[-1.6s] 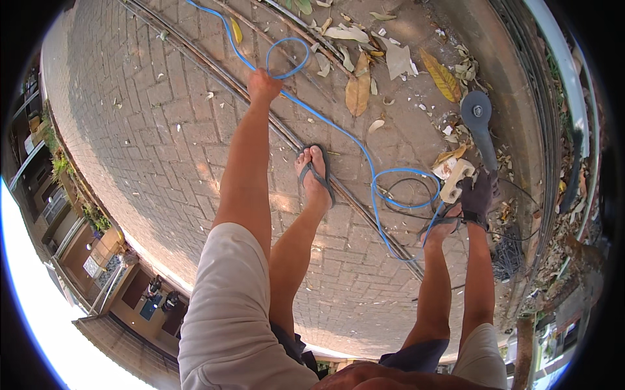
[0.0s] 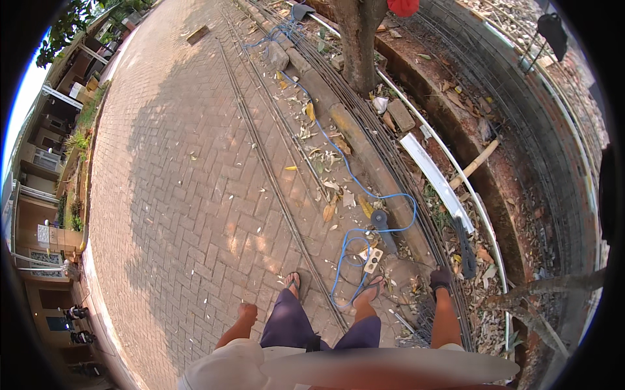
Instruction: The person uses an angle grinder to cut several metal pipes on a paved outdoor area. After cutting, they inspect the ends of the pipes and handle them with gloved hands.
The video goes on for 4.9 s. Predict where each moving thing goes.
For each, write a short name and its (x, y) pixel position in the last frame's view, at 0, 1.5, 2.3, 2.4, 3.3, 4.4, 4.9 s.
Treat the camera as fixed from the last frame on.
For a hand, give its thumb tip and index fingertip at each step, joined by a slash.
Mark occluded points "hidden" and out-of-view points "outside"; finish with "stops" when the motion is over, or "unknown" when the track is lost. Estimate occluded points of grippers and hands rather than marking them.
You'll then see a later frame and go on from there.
long steel rod: (278, 122) (278, 122) (280, 142) (286, 148) (199, 86) (131, 230) (133, 274)
left hand: (252, 320)/(248, 314) (240, 295)/(243, 293) (265, 241)/(268, 241) (264, 236)/(267, 236) (252, 162)/(262, 163) (256, 284)/(258, 281) (248, 302)/(250, 291)
right hand: (435, 271)/(437, 269) (317, 366)/(319, 365) (332, 193)/(335, 193) (332, 192)/(336, 193) (282, 158)/(289, 166) (277, 389)/(279, 388) outside

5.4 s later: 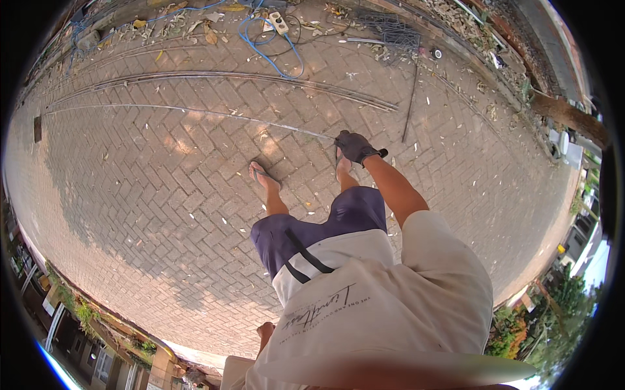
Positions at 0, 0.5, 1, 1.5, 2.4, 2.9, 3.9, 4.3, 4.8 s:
long steel rod: (186, 110) (276, 84) (211, 89) (211, 89) (211, 89) (211, 89) (211, 89) (361, 102) (372, 104)
left hand: (261, 314)/(260, 313) (286, 310)/(287, 309) (329, 262)/(326, 258) (329, 263)/(328, 258) (356, 157)/(348, 152) (398, 175)/(392, 173) (384, 118)/(383, 119) (368, 105)/(366, 108) (378, 116)/(372, 116)
right hand: (337, 146)/(338, 145) (381, 147)/(381, 142) (427, 224)/(428, 222) (423, 174)/(423, 173) (463, 175)/(462, 173) (475, 151)/(477, 144) (429, 107)/(430, 105) (401, 103)/(403, 100) (401, 102)/(405, 100)

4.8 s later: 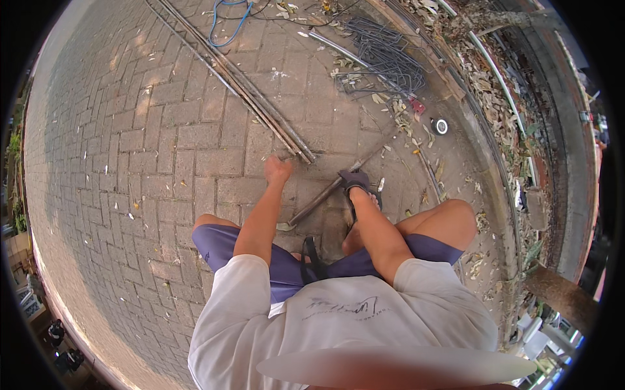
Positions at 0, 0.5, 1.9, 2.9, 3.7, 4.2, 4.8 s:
long steel rod: (230, 64) (230, 64) (244, 71) stops
rusty brown pipe tool: (340, 181) (342, 185) (340, 200) (346, 187) (52, 176) (133, 239) (169, 187)
left hand: (289, 164)/(282, 160) (282, 184)/(251, 152) (283, 185)/(253, 153) (273, 185)/(250, 151) unknown
right hand: (342, 170)/(353, 174) (346, 168)/(355, 176) (311, 149)/(319, 144) (351, 162)/(347, 164) (405, 49)/(409, 49) (386, 109)/(386, 107) (399, 102)/(409, 95)

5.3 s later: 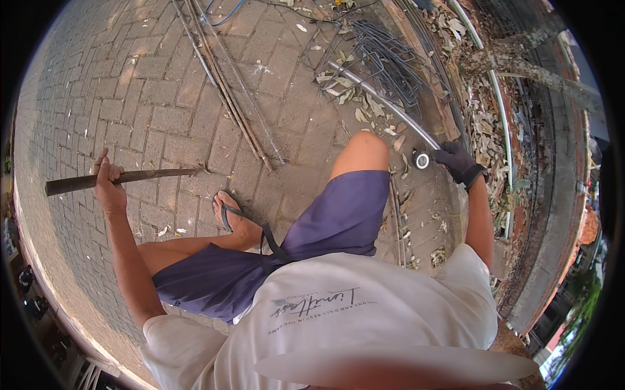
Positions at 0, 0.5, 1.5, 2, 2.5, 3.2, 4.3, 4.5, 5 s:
rusty brown pipe tool: (132, 176) (143, 87) (149, 86) (149, 104) (176, 144) (170, 126) (162, 146) (151, 136) (144, 141)
silver pipe tool with red tip: (391, 105) (438, 165) (310, 103) (310, 103) (310, 103) (310, 103) (315, 100) (319, 77) (281, 48)
left hand: (103, 158)/(106, 146) (139, 55)/(144, 46) (174, 77)/(175, 72) (162, 86)/(163, 89) (160, 132)/(164, 133) (168, 105)/(167, 104) (119, 172)/(106, 155) (118, 149)/(108, 129) (122, 149)/(117, 136)
right hand: (433, 153)/(437, 158) (490, 202)/(500, 195) (283, 146)/(295, 141) (278, 143)/(286, 141) (275, 143)/(284, 140) (278, 142)/(286, 139) (309, 106)/(320, 101) (305, 82)/(315, 81) (258, 52)/(265, 55)

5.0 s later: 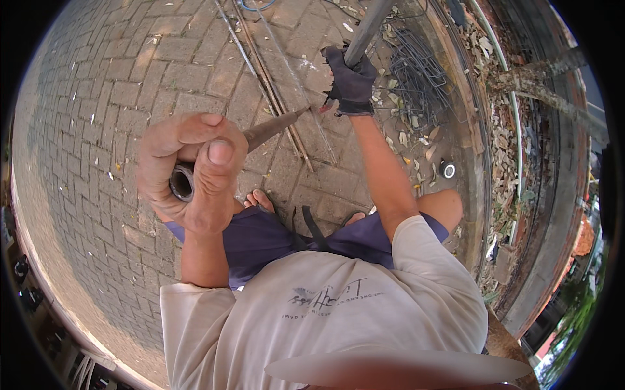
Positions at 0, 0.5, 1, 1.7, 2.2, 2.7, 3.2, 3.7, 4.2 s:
rusty brown pipe tool: (254, 137) (250, 124) (263, 123) (249, 120) (251, 80) (278, 79) (324, 51) (313, 49) (320, 45)
silver pipe tool with red tip: (356, 51) (354, 61) (389, 104) (381, 149) (406, 158) (425, 150) (437, 160) stops
left hand: (220, 145)/(204, 124) (224, 119)/(212, 91) (233, 104)/(225, 73) (219, 82)/(220, 57) (204, 9)/outside (234, 1)/outside outside outside outside
right hand: (329, 49)/(334, 53) (317, 70)/(322, 70) (340, 92)/(344, 98) (349, 137)/(350, 135) (421, 186)/(416, 179) (444, 167)/(436, 162) (424, 159)/(427, 169) (429, 161)/(434, 173) (429, 164)/(433, 172)

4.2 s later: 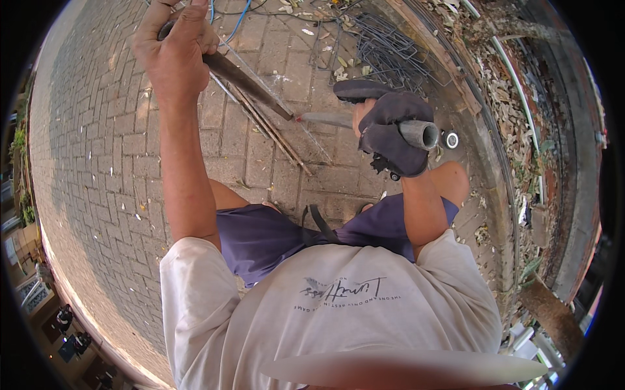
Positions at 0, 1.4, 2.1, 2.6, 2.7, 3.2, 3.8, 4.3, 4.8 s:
long steel rod: (246, 64) (246, 64) (262, 71) (239, 63) (239, 63) (239, 63) (239, 63) (251, 72) (222, 59)
rusty brown pipe tool: (229, 71) (233, 62) (229, 69) (213, 54) (208, 71) (133, 182) (233, 168) (256, 188) (256, 188)
silver pipe tool with red tip: (363, 124) (346, 135) (347, 151) (353, 111) (331, 64) (398, 88) (401, 113) (402, 117) (380, 117)
left hand: outside outside outside outside (166, 12)/(166, 9) (88, 152)/(90, 137) (277, 168)/(276, 161) (317, 148)/(314, 151) (298, 164)/(290, 165)
right hand: (365, 133)/(375, 140) (344, 182)/(349, 154) (358, 207)/(363, 180) (322, 101)/(334, 93) (293, 48)/(302, 46) (489, 84)/(481, 90) (474, 139)/(470, 142) (466, 139)/(462, 139) (430, 142)/(433, 146)

